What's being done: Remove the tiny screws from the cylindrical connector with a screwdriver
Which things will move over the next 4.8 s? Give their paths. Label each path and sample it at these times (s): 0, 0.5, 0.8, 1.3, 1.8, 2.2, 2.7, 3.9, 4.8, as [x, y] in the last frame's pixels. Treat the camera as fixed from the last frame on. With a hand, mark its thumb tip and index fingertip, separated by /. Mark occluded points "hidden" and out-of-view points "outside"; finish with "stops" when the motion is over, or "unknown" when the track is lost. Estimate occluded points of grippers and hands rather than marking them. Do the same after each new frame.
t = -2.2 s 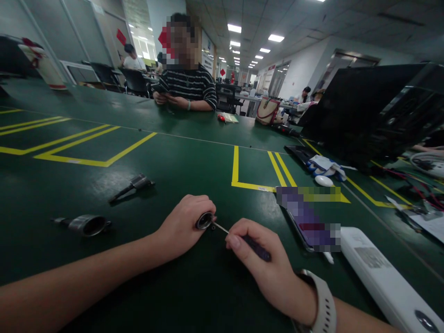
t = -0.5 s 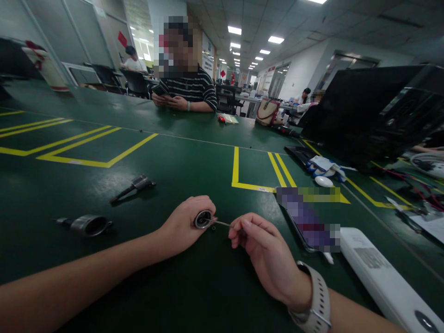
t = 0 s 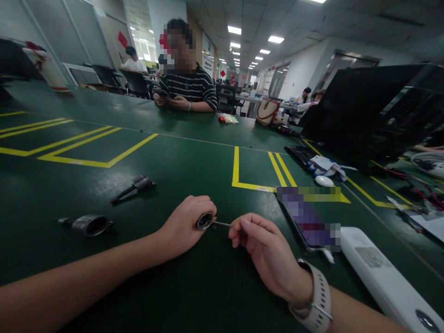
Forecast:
tiny dark screw: hidden hidden hidden hidden hidden hidden [215, 222] [222, 217] [222, 217]
left hand: [208, 218]/[210, 225] [208, 220]/[210, 226] [211, 219]/[211, 225] [207, 220]/[211, 226] [207, 218]/[210, 224] [209, 219]/[210, 225] [209, 221]/[212, 227] [209, 212]/[207, 216] [209, 215]/[208, 220]
right hand: [240, 220]/[235, 230] [239, 223]/[233, 233] [242, 219]/[240, 230] [239, 226]/[232, 237] [240, 225]/[234, 236] [242, 219]/[237, 230] [242, 218]/[238, 229] [241, 221]/[238, 235] [230, 235]/[224, 243]

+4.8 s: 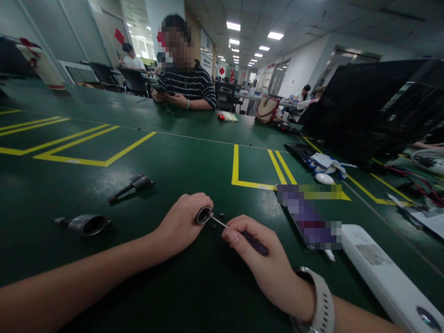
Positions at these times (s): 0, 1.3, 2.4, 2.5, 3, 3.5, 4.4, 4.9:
right hand: [229, 234]/[224, 242] [231, 236]/[226, 248] [238, 220]/[232, 230] [239, 217]/[234, 228] [238, 219]/[233, 230] [245, 217]/[242, 230] [239, 225]/[233, 236] [243, 223]/[239, 236]

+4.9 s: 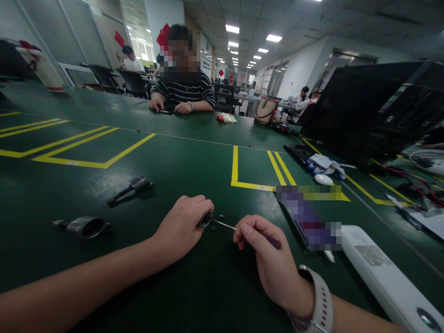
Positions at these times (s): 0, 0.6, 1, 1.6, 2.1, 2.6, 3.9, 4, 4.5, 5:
purple-handled screwdriver: [247, 233] [249, 232] [248, 225] [221, 225] [224, 206] [251, 193] [237, 208] [234, 212] [229, 221] [226, 227]
small metal cylindrical connector: [205, 219] [205, 218] [201, 214] [194, 210] [198, 209] [200, 207] [206, 198] [206, 198] [204, 203] [204, 204]
tiny dark screw: [212, 219] [212, 236] [212, 236] hidden hidden hidden hidden hidden hidden hidden
left hand: [202, 218]/[209, 222] [204, 216]/[209, 221] [209, 212]/[207, 216] [204, 209]/[201, 205] [213, 209]/[206, 207] [216, 210]/[211, 203] [209, 202]/[211, 188] [208, 202]/[210, 188] stops
right hand: [242, 224]/[238, 238] [243, 222]/[241, 237] [236, 227]/[236, 228] [207, 246]/[209, 229] [220, 210]/[214, 210] [247, 177]/[244, 198] [224, 203]/[221, 215] [221, 208]/[218, 218] [215, 219]/[213, 225] [212, 224]/[213, 228]

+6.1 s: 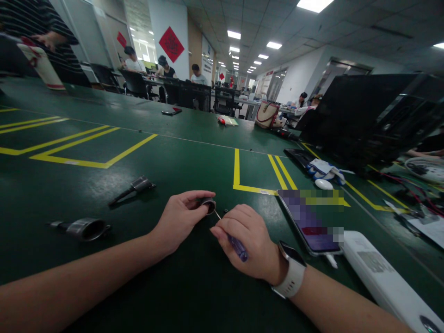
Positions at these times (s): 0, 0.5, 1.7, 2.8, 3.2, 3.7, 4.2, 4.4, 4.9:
purple-handled screwdriver: [230, 234] [255, 195] [251, 199] [235, 226] [253, 198] [248, 201] [253, 202] [248, 202] [243, 203]
small metal cylindrical connector: [208, 206] [212, 200] [213, 198] [207, 205] [208, 200] stops
right hand: [216, 235]/[216, 239] [246, 185]/[243, 195] [247, 193]/[242, 201] [221, 222]/[215, 223] [244, 191]/[241, 201] [239, 193]/[237, 204] [242, 193]/[239, 205] [236, 196]/[234, 206] [232, 198]/[230, 207]

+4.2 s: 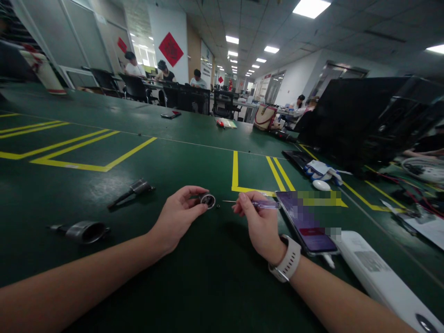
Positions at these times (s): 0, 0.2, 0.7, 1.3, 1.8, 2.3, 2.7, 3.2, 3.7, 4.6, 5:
purple-handled screwdriver: [250, 203] [245, 203] [240, 204] [240, 220] [232, 230] [230, 236] [235, 235] [225, 222] [238, 191] [248, 170] [211, 206]
small metal cylindrical connector: [207, 201] [206, 200] [206, 201] [206, 201] [209, 205] [206, 209] [205, 209] [211, 212] [229, 185] [241, 173] [243, 170]
left hand: [211, 205]/[208, 192] [210, 204]/[207, 191] [210, 206]/[208, 192] [210, 204]/[208, 192] [211, 207]/[212, 194] [208, 207]/[215, 197] [207, 205]/[214, 196] [217, 217]/[217, 191] [216, 218]/[220, 198] [223, 246]/[235, 233] [118, 244]/[133, 216]
right hand: [239, 194]/[236, 206] [233, 197]/[231, 207] [229, 200]/[228, 209] [227, 214]/[228, 226] [219, 228]/[212, 228] [217, 231]/[210, 232] [219, 231]/[213, 230] [217, 226]/[211, 219] [234, 194]/[233, 188] [242, 172]/[243, 166] [197, 210]/[195, 205]

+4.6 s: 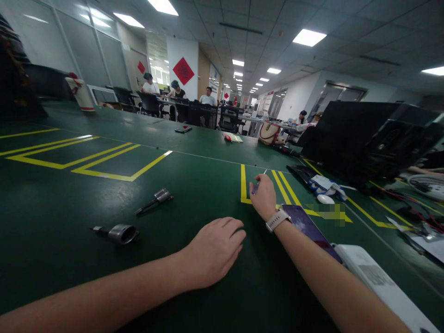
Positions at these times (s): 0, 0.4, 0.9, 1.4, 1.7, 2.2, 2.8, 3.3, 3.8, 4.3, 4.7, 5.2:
purple-handled screwdriver: [258, 183] [229, 214] [147, 233] [200, 287] [246, 258] [270, 226] [262, 239] [260, 248] [257, 253] [254, 261] [252, 262] [260, 268]
wide metal cylindrical connector: [120, 233] [120, 233] [98, 221] [146, 213] [197, 205] [218, 211] [222, 214] [225, 216] [227, 223] stops
left hand: [241, 249]/[249, 239] [158, 242]/[166, 219] [100, 224]/[110, 215] [153, 224]/[154, 208] [206, 217]/[206, 199] [224, 216]/[223, 200] [227, 221]/[227, 204] [230, 225]/[230, 207] [232, 229]/[233, 215] stops
right hand: [252, 184]/[254, 179] [218, 217]/[215, 213] [141, 247]/[129, 235] [192, 290]/[185, 294] [239, 256]/[232, 262] [260, 220]/[252, 229] [248, 234]/[243, 244] [249, 247]/[237, 235] [247, 250]/[234, 233] [244, 253]/[231, 241] [244, 256]/[228, 242] [246, 257]/[235, 253]

